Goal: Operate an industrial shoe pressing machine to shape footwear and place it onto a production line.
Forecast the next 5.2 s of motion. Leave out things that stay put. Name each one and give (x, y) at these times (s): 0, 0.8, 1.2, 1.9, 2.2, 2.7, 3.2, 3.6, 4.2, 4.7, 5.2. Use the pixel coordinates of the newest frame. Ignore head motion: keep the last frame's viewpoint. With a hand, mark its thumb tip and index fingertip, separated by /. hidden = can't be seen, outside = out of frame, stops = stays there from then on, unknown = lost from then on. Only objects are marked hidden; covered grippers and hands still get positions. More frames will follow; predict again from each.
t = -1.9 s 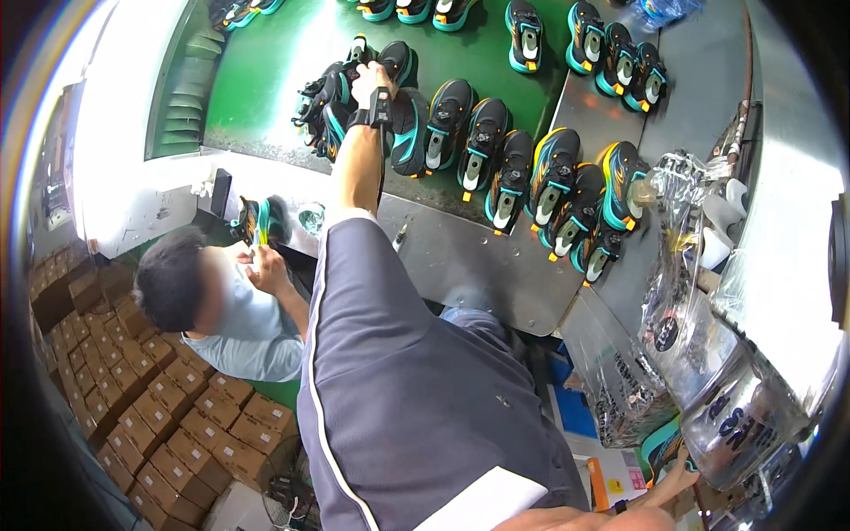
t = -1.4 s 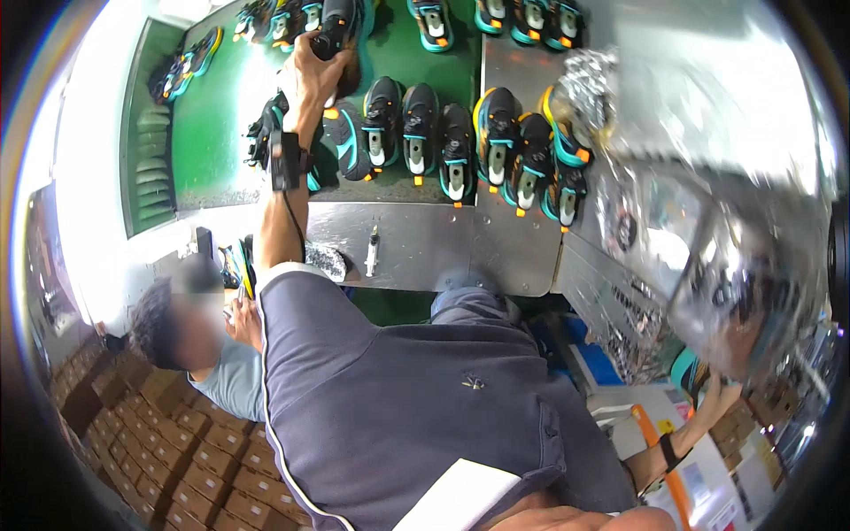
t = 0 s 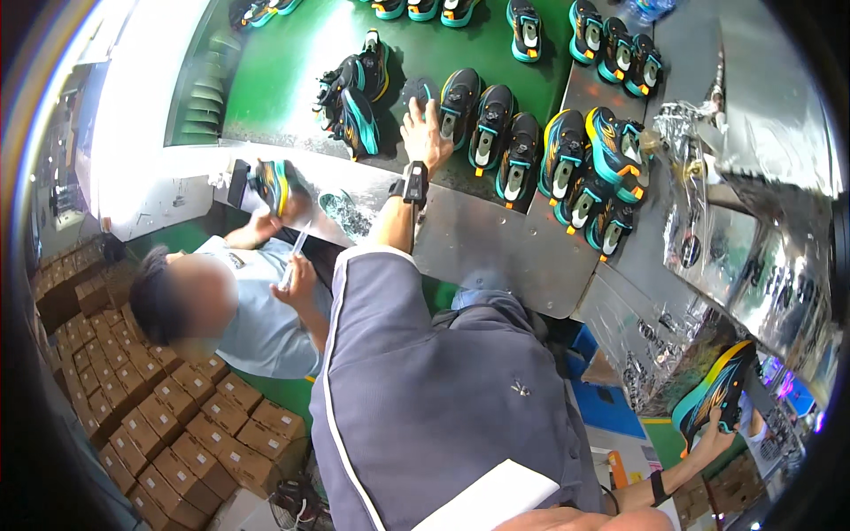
black and teal sneaker: (359, 122) (359, 122) (359, 122) (376, 116) (386, 102) (383, 103) (385, 101) (384, 99) (377, 105) stops
black sneaker with yellow-teal sole: (715, 394) (711, 404) (714, 392) (715, 399) (715, 399) (717, 398) (706, 419) (698, 415) (691, 418) (691, 422) (710, 399)
left hand: (442, 140)/(431, 101) (394, 120)/(406, 125) (411, 136)/(397, 134) (386, 122)/(354, 115) (395, 113)/(378, 93) (393, 115)/(370, 103) (394, 118)/(376, 105) (395, 117)/(374, 103) (349, 30)/(330, 39) (563, 228)/(557, 227) (639, 149)/(609, 109)
right hand: (720, 409)/(731, 405) (718, 415)/(728, 412) (718, 407)/(732, 405) (721, 410)/(732, 411) (719, 410)/(729, 412) (724, 410)/(733, 415) (722, 406)/(733, 410) (729, 388)/(739, 392) (733, 380)/(742, 384) (719, 407)/(728, 408) (718, 407)/(730, 405)

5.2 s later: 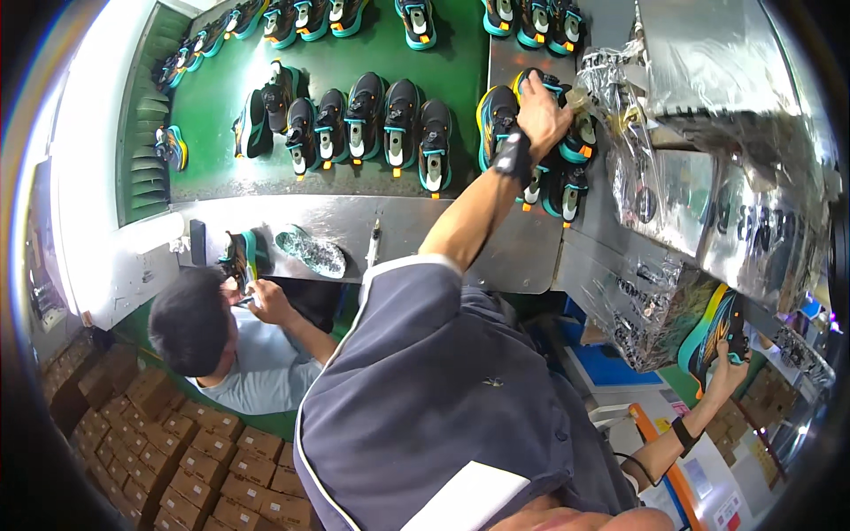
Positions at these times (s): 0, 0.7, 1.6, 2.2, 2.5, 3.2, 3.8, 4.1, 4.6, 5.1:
black sneaker with yellow-teal sole: (537, 104) (530, 117) (467, 129) (458, 129) stops
black sneaker with yellow-teal sole: (715, 336) (687, 376) (713, 341) (714, 323) (713, 323) (711, 330) (728, 350) (646, 464) (507, 529) (475, 526)
left hand: (572, 105)/(532, 73) (526, 160)/(499, 126) (479, 182)/(461, 148) (473, 231)/(458, 204) (356, 139)/(331, 133) (378, 122)/(348, 117) (521, 301)/(524, 287) (619, 435)/(634, 406) (546, 509)/(548, 500) (540, 491)/(549, 487)
right hand: (726, 342)/(738, 335) (723, 358)/(732, 357) (726, 343)/(738, 340) (723, 331)/(739, 321) (721, 332)/(734, 323) (719, 344)/(733, 337) (710, 358)/(730, 359) (624, 455)/(644, 460) (501, 528)/outside outside

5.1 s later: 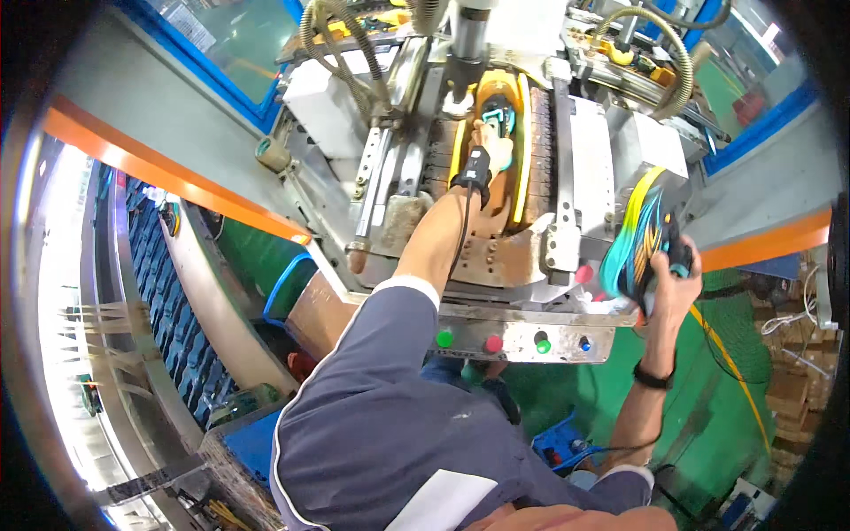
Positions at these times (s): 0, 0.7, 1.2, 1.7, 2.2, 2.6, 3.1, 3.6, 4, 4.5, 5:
black sneaker with yellow-teal sole: (644, 242) (493, 136) (483, 166) hidden hidden hidden hidden hidden hidden hidden hidden
black and teal sneaker: (498, 119) (313, 385) (382, 473) outside outside outside hidden hidden hidden hidden hidden
black and teal sneaker: hidden hidden hidden hidden hidden hidden hidden (327, 501) (605, 269) (687, 263) (529, 139)
black and teal sneaker: hidden hidden hidden hidden hidden hidden hidden hidden (645, 203) (543, 124) (422, 261)
left hand: (503, 143)/(486, 131) (328, 420)/(318, 402) (388, 479)/(390, 472) outside outside outside outside (316, 476)/(338, 449) (577, 289)/(554, 245) (554, 148)/(535, 140) (410, 306)/(407, 275)
right hand: (660, 251)/(680, 233) (479, 117)/(490, 111) (414, 315)/(412, 310) (240, 380)/(235, 370) outside unknown

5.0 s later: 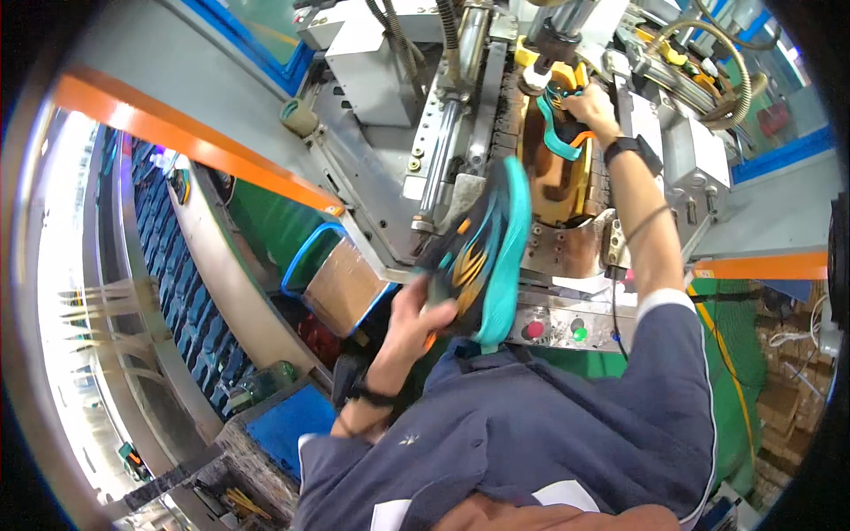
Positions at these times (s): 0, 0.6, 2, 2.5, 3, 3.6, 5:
black and teal sneaker: (564, 122) (549, 159) hidden hidden hidden hidden hidden
black and teal sneaker: (475, 259) (420, 409) (417, 499) stops
black sneaker with yellow-teal sole: hidden hidden (189, 527) outside (319, 513) (675, 287) (594, 171)
black sneaker with yellow-teal sole: hidden hidden hidden hidden hidden (681, 204) (432, 383)
left hand: (458, 303)/(448, 266) (422, 418)/(424, 405) (385, 506)/(379, 515) (351, 505)/(344, 497) (309, 502)/(319, 465) (647, 251)/(621, 223) (443, 397)/(437, 383)
right hand: (568, 101)/(581, 101) (471, 277)/(465, 266) (175, 519)/(160, 511) outside (307, 512)/(276, 470) (674, 311)/(690, 289) (543, 227)/(541, 213)

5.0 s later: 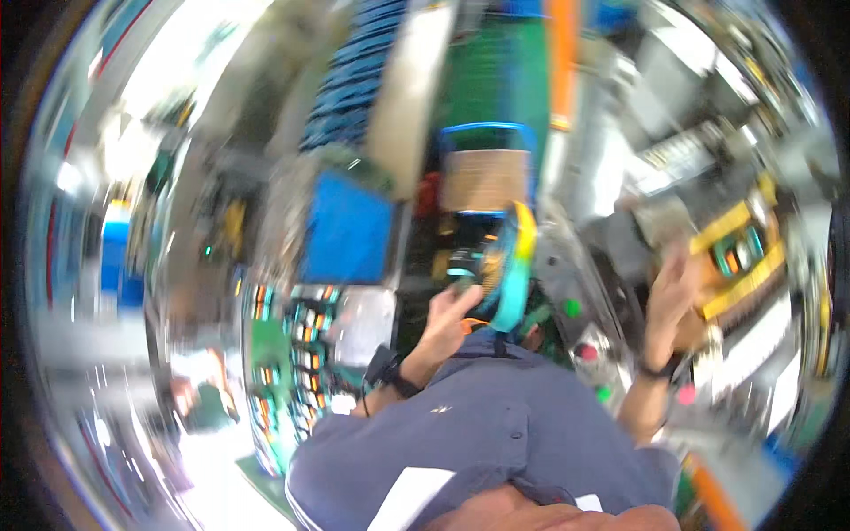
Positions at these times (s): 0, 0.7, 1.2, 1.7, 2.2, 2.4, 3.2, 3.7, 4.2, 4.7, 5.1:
black sneaker with yellow-teal sole: (495, 269) (306, 344) (268, 331) (262, 318) stops
black sneaker with yellow-teal sole: hidden hidden (150, 229) (157, 197) (142, 221) (197, 248) (699, 452) (751, 447) (736, 284) (738, 295) hidden
black sneaker with yellow-teal sole: hidden hidden hidden hidden hidden hidden (756, 376) (751, 304) (589, 253) (478, 315) (340, 351)
left hand: (483, 298)/(487, 286) (313, 356)/(321, 354) (269, 330)/(277, 333) (274, 319)/(267, 326) (270, 308)/(290, 302) (238, 273)/(282, 258) (730, 389)/(737, 351) (752, 303)/(750, 294) (533, 267)/(540, 240) (463, 323)/(470, 316) (345, 357)/(354, 351)
right hand: (670, 257)/(677, 245) (494, 168)/(494, 159) (148, 212)/(137, 212) (157, 191)/(151, 181) (118, 184)/(123, 170) (165, 182)/(166, 161) (680, 470)/(695, 472) (747, 461)/(751, 467) (749, 269)/(761, 282) (580, 295)/(584, 289) (565, 236)/(568, 226)

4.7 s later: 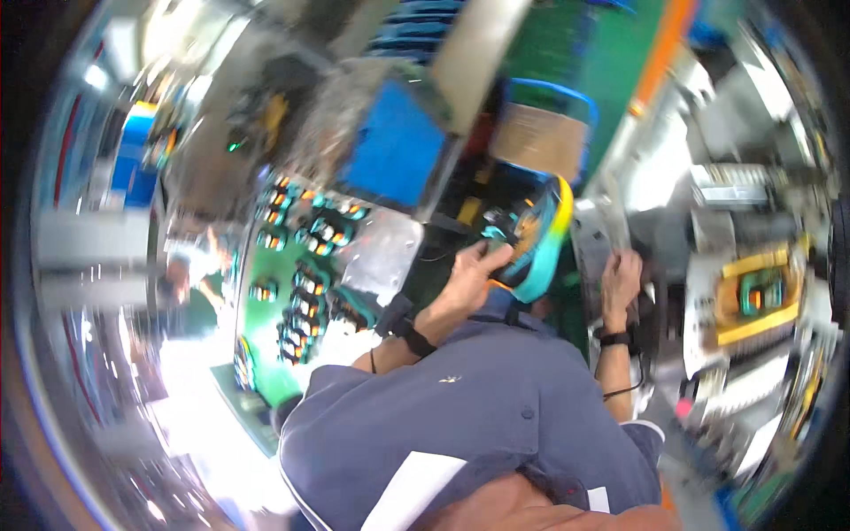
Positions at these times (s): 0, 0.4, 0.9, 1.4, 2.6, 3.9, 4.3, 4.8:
black sneaker with yellow-teal sole: (531, 239) (356, 267) (270, 267) (264, 251) hidden hidden hidden (258, 255)
black and teal sneaker: hidden hidden (181, 80) hidden (616, 344) (764, 321) (768, 305) (753, 317)
black and teal sneaker: hidden hidden hidden hidden hidden (694, 274) (530, 244) (381, 295)
left hand: (510, 247)/(515, 245) (365, 274)/(375, 270) (278, 265)/(283, 267) (282, 253)/(272, 257) (583, 343)/(628, 294) (665, 267)/(672, 247) (508, 263)/(515, 248) (381, 300)/(383, 299)
right hand: (615, 255)/(620, 251) (614, 190)/(619, 182) (192, 66)/(192, 57) unknown

